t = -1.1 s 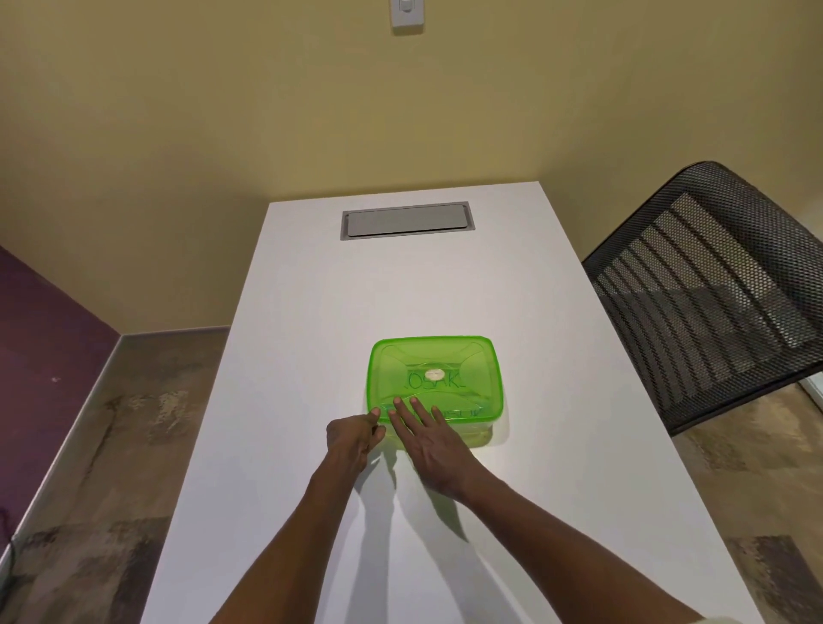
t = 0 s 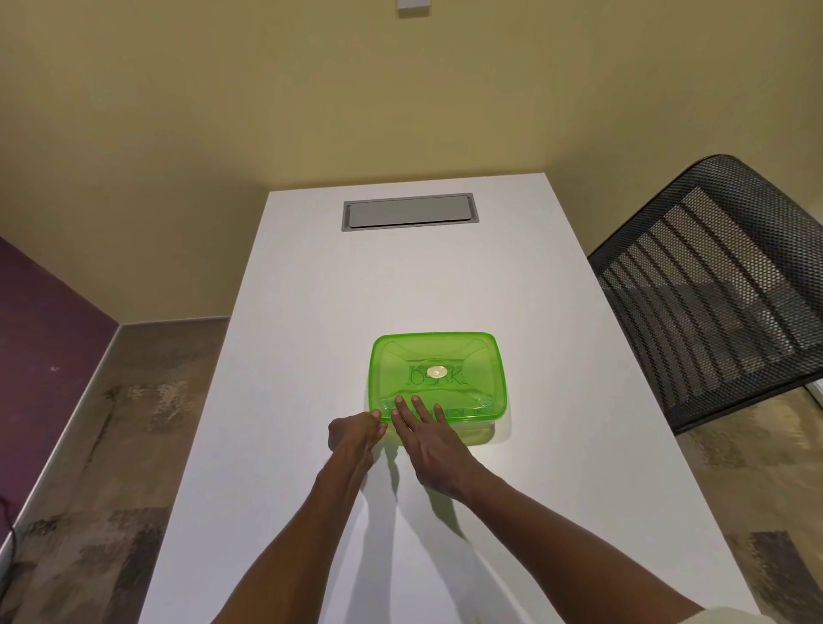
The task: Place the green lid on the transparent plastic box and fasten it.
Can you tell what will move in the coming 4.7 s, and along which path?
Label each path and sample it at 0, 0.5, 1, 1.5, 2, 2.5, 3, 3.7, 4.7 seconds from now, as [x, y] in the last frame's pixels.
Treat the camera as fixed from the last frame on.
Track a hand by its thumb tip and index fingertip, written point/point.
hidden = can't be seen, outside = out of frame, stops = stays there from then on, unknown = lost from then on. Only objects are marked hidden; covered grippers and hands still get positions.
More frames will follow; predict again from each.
left hand: [384, 417]/[378, 423] [382, 417]/[378, 419] [360, 361]/[360, 369] [372, 339]/[382, 357] [373, 341]/[372, 361] [373, 339]/[376, 359] [406, 330]/[387, 327] [467, 382]/[460, 346] [468, 381]/[459, 346]
right hand: [417, 442]/[398, 405] [420, 444]/[396, 404] [407, 354]/[405, 353] [387, 334]/[398, 346] [385, 338]/[395, 334] [383, 335]/[390, 338] [435, 325]/[436, 323] [481, 335]/[496, 343] [485, 351]/[496, 363]

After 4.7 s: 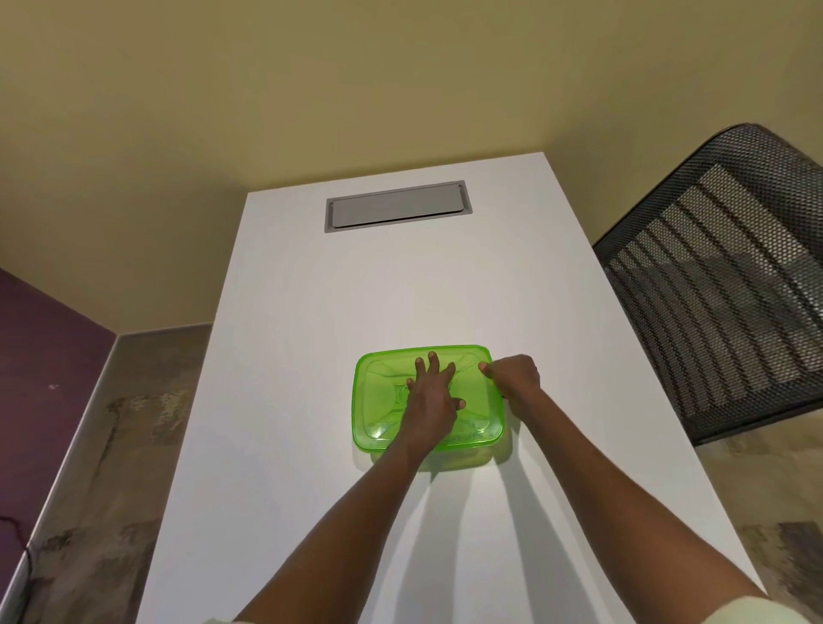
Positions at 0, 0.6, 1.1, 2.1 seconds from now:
left hand: [461, 403]/[450, 362] [470, 440]/[456, 388] [470, 442]/[458, 389] [419, 391]/[396, 359]
right hand: [478, 366]/[491, 379] [485, 430]/[496, 425] [486, 422]/[503, 429] [430, 390]/[451, 354]

